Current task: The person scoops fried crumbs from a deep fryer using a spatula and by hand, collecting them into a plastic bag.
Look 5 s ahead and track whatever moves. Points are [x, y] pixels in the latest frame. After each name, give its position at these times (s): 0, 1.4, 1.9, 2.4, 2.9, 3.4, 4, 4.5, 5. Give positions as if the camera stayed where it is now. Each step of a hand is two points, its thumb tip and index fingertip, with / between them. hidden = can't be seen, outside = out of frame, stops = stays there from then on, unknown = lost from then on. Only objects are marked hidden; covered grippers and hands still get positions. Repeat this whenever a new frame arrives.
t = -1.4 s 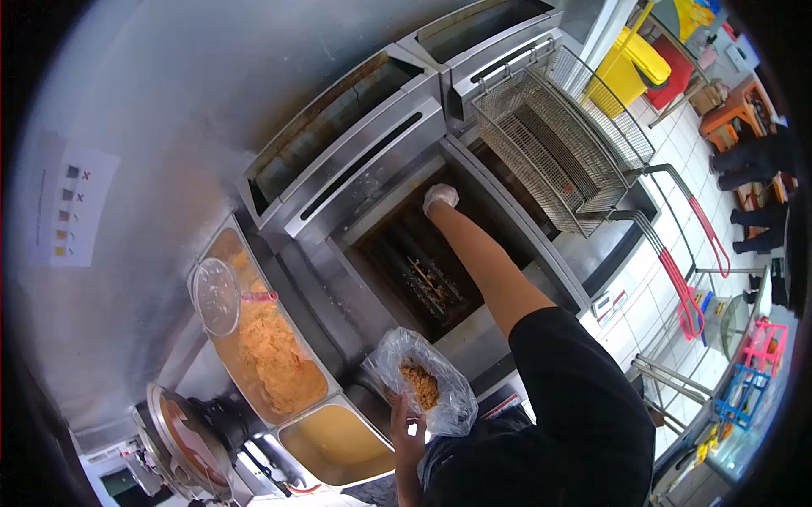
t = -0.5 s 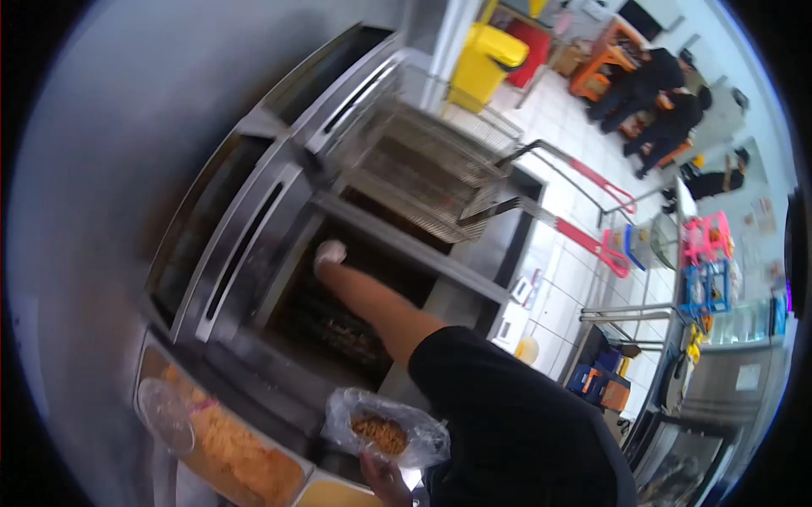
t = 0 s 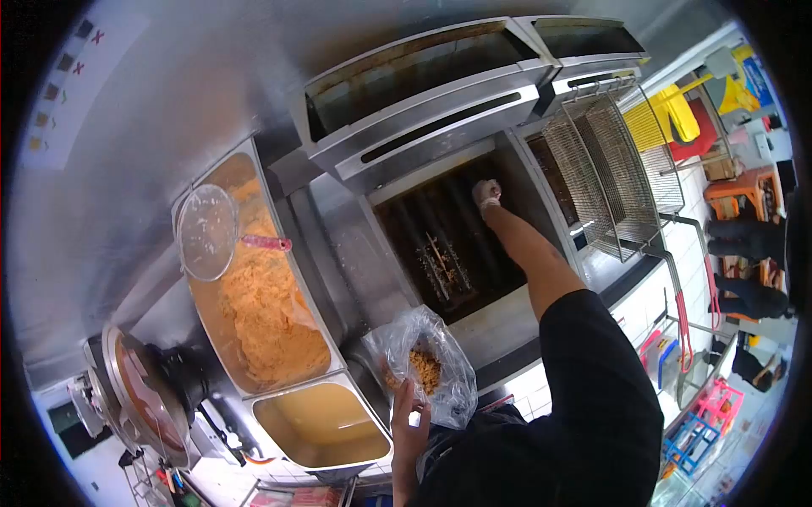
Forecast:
slotted metal spatula: hidden [505, 250] [484, 383] [460, 378] [479, 364] [442, 277] hidden hidden hidden
right hand: [486, 195]/[487, 197] [535, 289]/[537, 287] [526, 391]/[513, 380] [516, 399]/[506, 382] [519, 388]/[512, 377] [436, 291]/[430, 289] [425, 265]/[419, 264] [443, 299]/[441, 300] [469, 315]/[462, 308]

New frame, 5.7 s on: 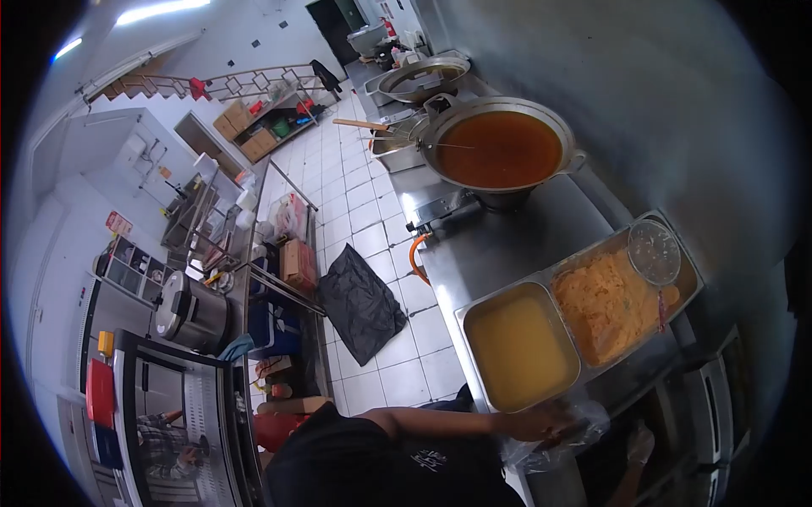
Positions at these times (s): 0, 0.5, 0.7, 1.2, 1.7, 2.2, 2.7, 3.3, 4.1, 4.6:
right hand: [635, 433]/[638, 427] [637, 407]/[636, 408] [622, 414]/[620, 413] [585, 445]/[585, 441] [630, 415]/[629, 413] [612, 409]/[614, 406] [635, 426]/[635, 426] [617, 414]/[618, 409] [630, 411]/[629, 409] [614, 423]/[614, 422]

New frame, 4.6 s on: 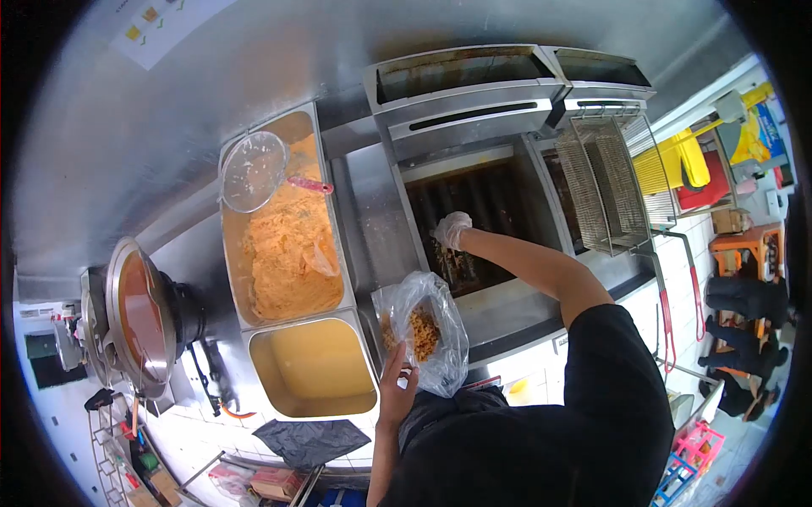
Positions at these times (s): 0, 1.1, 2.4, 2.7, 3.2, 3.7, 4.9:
slotted metal spatula: hidden hidden [491, 258] [492, 230] [484, 244] [476, 254] hidden
left hand: [416, 372]/[405, 343] [415, 363]/[406, 335] [402, 363]/[390, 334] [406, 366]/[395, 337] [403, 377]/[391, 348] [404, 363]/[388, 332] [406, 376]/[400, 352]
right hand: [443, 238]/[443, 235] [431, 227]/[427, 224] [506, 254]/[515, 252] [522, 255]/[519, 254] [471, 250]/[470, 249] [480, 268]/[477, 269] [498, 252]/[499, 252]

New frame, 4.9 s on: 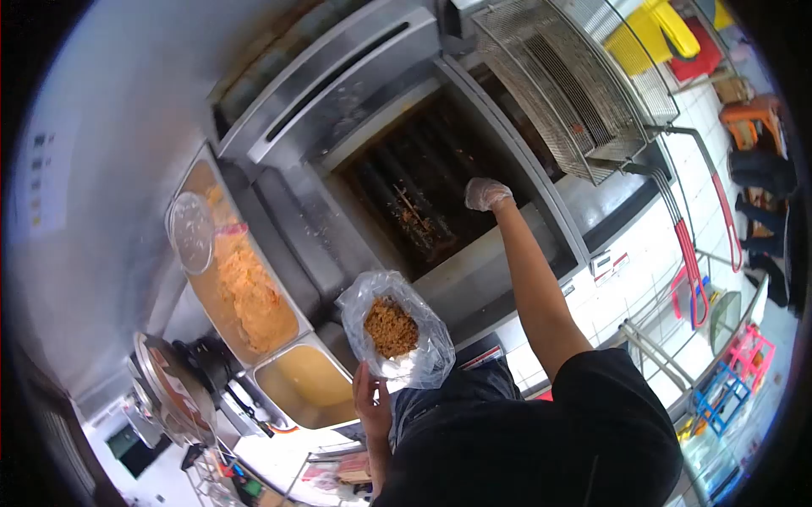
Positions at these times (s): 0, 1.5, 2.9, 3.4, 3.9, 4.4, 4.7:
slotted metal spatula: hidden [429, 188] hidden hidden hidden [371, 180] [388, 179]
right hand: [469, 199]/[471, 197] [460, 189]/[457, 185] [360, 179]/[356, 175] [365, 183]/[368, 183] [384, 139]/[391, 137] [369, 185]/[377, 183] [400, 165]/[404, 171]

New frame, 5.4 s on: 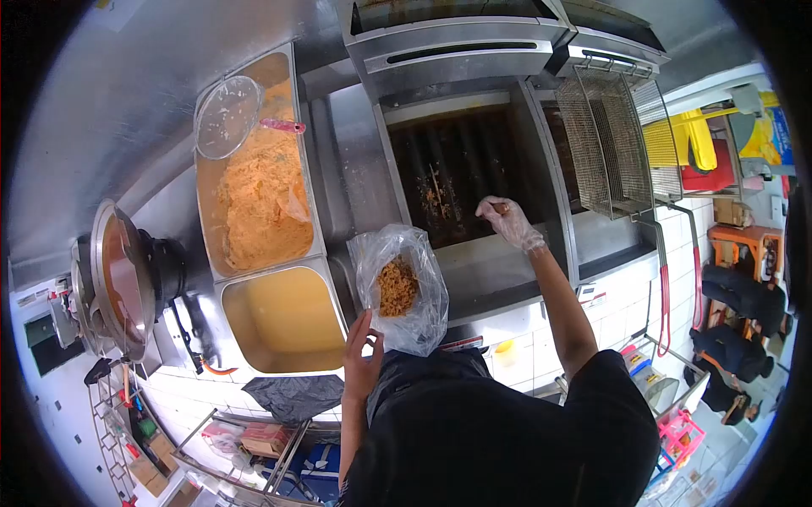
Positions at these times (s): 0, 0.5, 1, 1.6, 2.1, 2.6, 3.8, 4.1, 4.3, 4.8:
slotted metal spatula: [480, 210] [462, 213] [466, 209] [507, 160] [494, 149] [461, 146] hidden hidden hidden hidden
left hand: [380, 338]/[371, 311] [383, 341]/[375, 314] [383, 341]/[374, 313] [385, 338]/[377, 310] [385, 335]/[378, 308] [387, 334]/[381, 306] [389, 334]/[381, 305] [394, 330]/[386, 300] [394, 329]/[387, 300] [388, 332]/[380, 303]
right hand: [483, 209]/[484, 216] [467, 207]/[466, 212] [473, 202]/[469, 210] [521, 160]/[523, 163] [503, 120]/[520, 129] [460, 151]/[464, 149] [472, 145]/[477, 152] [467, 131]/[470, 137] [478, 131]/[480, 137] [474, 148]/[478, 154]

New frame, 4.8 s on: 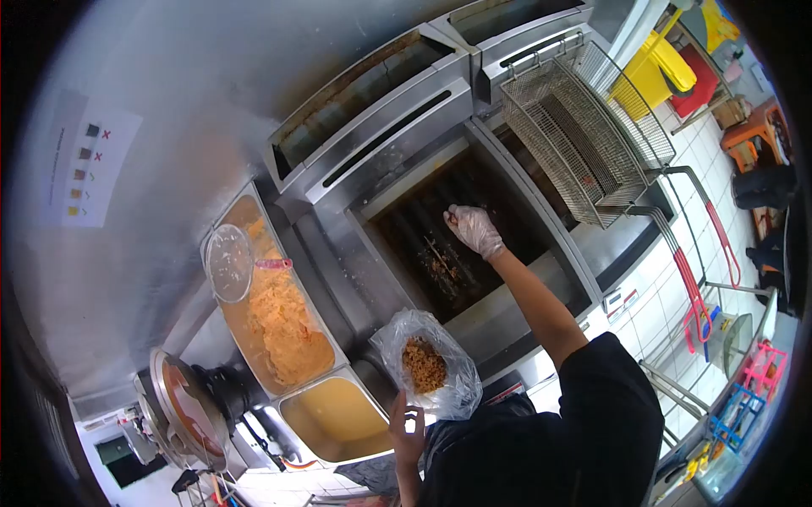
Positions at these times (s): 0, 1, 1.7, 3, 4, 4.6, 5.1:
right hand: [447, 215]/[454, 218] [449, 198]/[458, 214] [457, 217]/[468, 231] [463, 246]/[479, 261] [483, 220]/[492, 242] [492, 201]/[494, 224] [486, 197]/[484, 218]

